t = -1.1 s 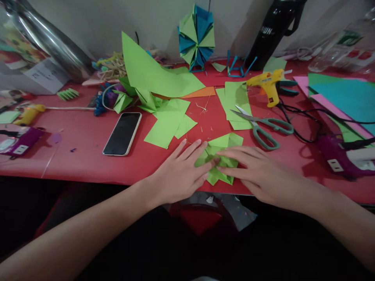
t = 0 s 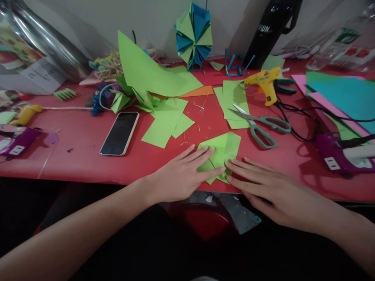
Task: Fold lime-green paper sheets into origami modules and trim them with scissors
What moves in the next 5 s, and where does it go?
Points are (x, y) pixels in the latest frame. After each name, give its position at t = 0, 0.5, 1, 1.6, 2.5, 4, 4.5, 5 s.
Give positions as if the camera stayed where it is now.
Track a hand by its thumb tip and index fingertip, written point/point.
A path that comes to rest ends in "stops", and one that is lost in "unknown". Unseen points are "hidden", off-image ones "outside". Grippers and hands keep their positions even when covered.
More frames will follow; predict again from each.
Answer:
left hand: (201, 178)/(224, 169) (206, 181)/(228, 167) (206, 192)/(229, 170) (212, 192)/(220, 159) (213, 194)/(223, 162) (208, 185)/(222, 164) (209, 189)/(220, 158) (209, 180)/(217, 155)
right hand: (250, 192)/(226, 181) (254, 194)/(228, 183) (251, 196)/(224, 181) (248, 197)/(224, 183) (247, 198)/(224, 185) (242, 200)/(220, 182) (235, 186)/(222, 179) (224, 170)/(222, 156)

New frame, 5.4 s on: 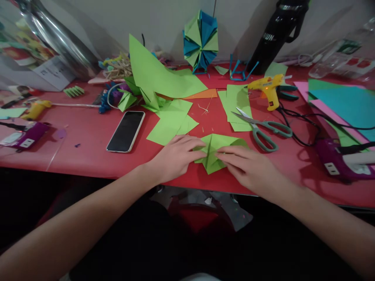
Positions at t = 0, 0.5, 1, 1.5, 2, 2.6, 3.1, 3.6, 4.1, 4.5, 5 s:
folded lime-green origami module: (216, 152) (222, 160) (224, 170) (223, 161) (222, 161) (219, 161) (220, 161) (219, 161) (220, 160) (221, 160) (223, 163)
left hand: (188, 156)/(204, 156) (199, 158)/(202, 150) (205, 185)/(206, 175) (205, 173)/(207, 158) (201, 174)/(206, 157) (202, 176)/(205, 154) (204, 176)/(204, 154) (205, 176)/(207, 154) (206, 173)/(208, 152) (207, 173)/(209, 153) (208, 171)/(213, 153)
right hand: (228, 162)/(213, 158) (220, 152)/(217, 157) (221, 158)/(216, 160) (219, 152)/(211, 146) (219, 157)/(209, 147) (217, 152)/(207, 145) (217, 149)/(205, 144) (217, 151)/(205, 146) (215, 157)/(206, 151) (213, 165)/(207, 151) (243, 185)/(231, 158)

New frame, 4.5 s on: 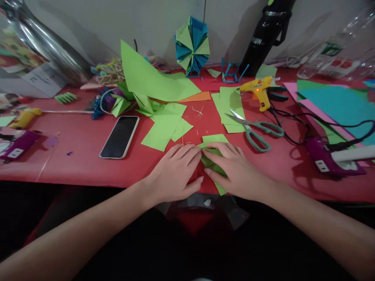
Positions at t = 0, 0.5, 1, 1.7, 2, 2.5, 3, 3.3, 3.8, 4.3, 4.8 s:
folded lime-green origami module: (216, 162) (218, 166) (216, 165) (219, 164) (219, 165) (222, 181) (227, 163) (218, 148) (212, 146) (212, 149) (207, 156)
left hand: (202, 176)/(204, 155) (204, 174)/(208, 156) (207, 177)/(211, 159) (205, 177)/(215, 159) (207, 182)/(215, 160) (209, 193)/(212, 171) (208, 173)/(214, 164) (209, 158)/(204, 149) (200, 166)/(206, 159) (204, 173)/(206, 157) (189, 172)/(194, 159)
right hand: (208, 168)/(202, 154) (238, 186)/(225, 159) (220, 175)/(210, 151) (248, 177)/(232, 161) (246, 171)/(232, 151) (236, 191)/(218, 171) (235, 176)/(228, 158) (227, 152)/(224, 137) (216, 146)/(221, 140) (219, 144)/(217, 137) (216, 156)/(208, 145)

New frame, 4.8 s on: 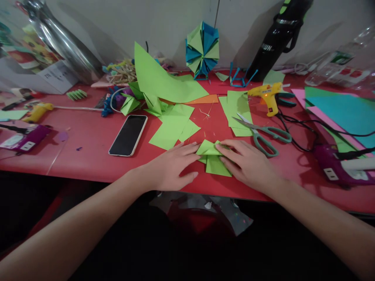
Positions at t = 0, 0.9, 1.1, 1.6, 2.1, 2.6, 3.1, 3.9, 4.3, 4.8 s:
folded lime-green origami module: (214, 158) (218, 166) (217, 156) (217, 168) (217, 172) (219, 176) (219, 176) (215, 175) (211, 169) (210, 170)
left hand: (197, 172)/(201, 160) (201, 153)/(206, 143) (210, 147)/(208, 148) (217, 157)/(216, 153) (225, 161)/(221, 156) (221, 158)/(220, 159) (219, 158)/(219, 161) (215, 152)/(210, 162) (208, 147)/(203, 156) (209, 149)/(205, 155)
right hand: (224, 159)/(216, 147) (220, 158)/(223, 153) (222, 153)/(228, 149) (220, 150)/(220, 157) (219, 156)/(220, 162) (220, 157)/(221, 164) (219, 159)/(221, 165) (221, 150)/(219, 162) (220, 155)/(222, 157) (222, 163)/(226, 167)

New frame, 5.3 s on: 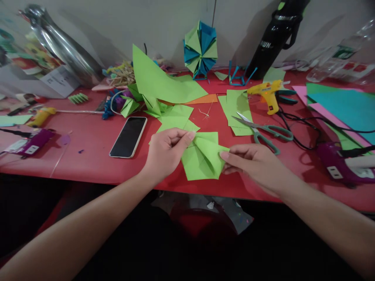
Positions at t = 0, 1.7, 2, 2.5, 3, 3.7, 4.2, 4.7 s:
folded lime-green origami module: (204, 156) (216, 165) (207, 159) (206, 156) (218, 162) (219, 170) (227, 178) (218, 164)
left hand: (195, 135)/(193, 142) (217, 146)/(215, 151) (209, 136)/(205, 141) (208, 136)/(205, 142) (202, 156)/(212, 153) (200, 171)/(222, 166) (214, 174)/(226, 169) (213, 145)/(212, 150)
right hand: (221, 155)/(220, 161) (221, 184)/(243, 179) (220, 184)/(224, 179) (222, 185)/(218, 170) (242, 173)/(236, 160) (227, 174)/(222, 175) (229, 180)/(215, 180) unknown

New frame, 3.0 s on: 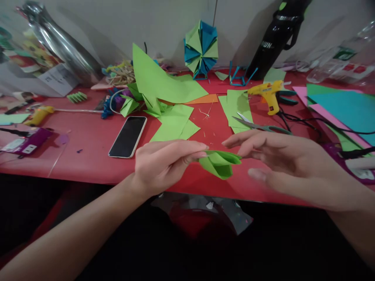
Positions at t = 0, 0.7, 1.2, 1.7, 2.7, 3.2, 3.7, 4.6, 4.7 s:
folded lime-green origami module: (219, 163) (220, 171) (228, 179) (219, 165) (212, 143) (213, 142) (209, 140) (225, 150) (225, 150)
left hand: (203, 156)/(213, 153) (201, 172)/(223, 167) (215, 175)/(228, 170) (214, 146)/(213, 150) (198, 130)/(196, 137) (197, 131)/(195, 139) (191, 128)/(189, 135) (208, 145)/(204, 155) (207, 147)/(202, 159)
right hand: (244, 175)/(237, 161) (228, 175)/(222, 176) (230, 181)/(216, 180) unknown

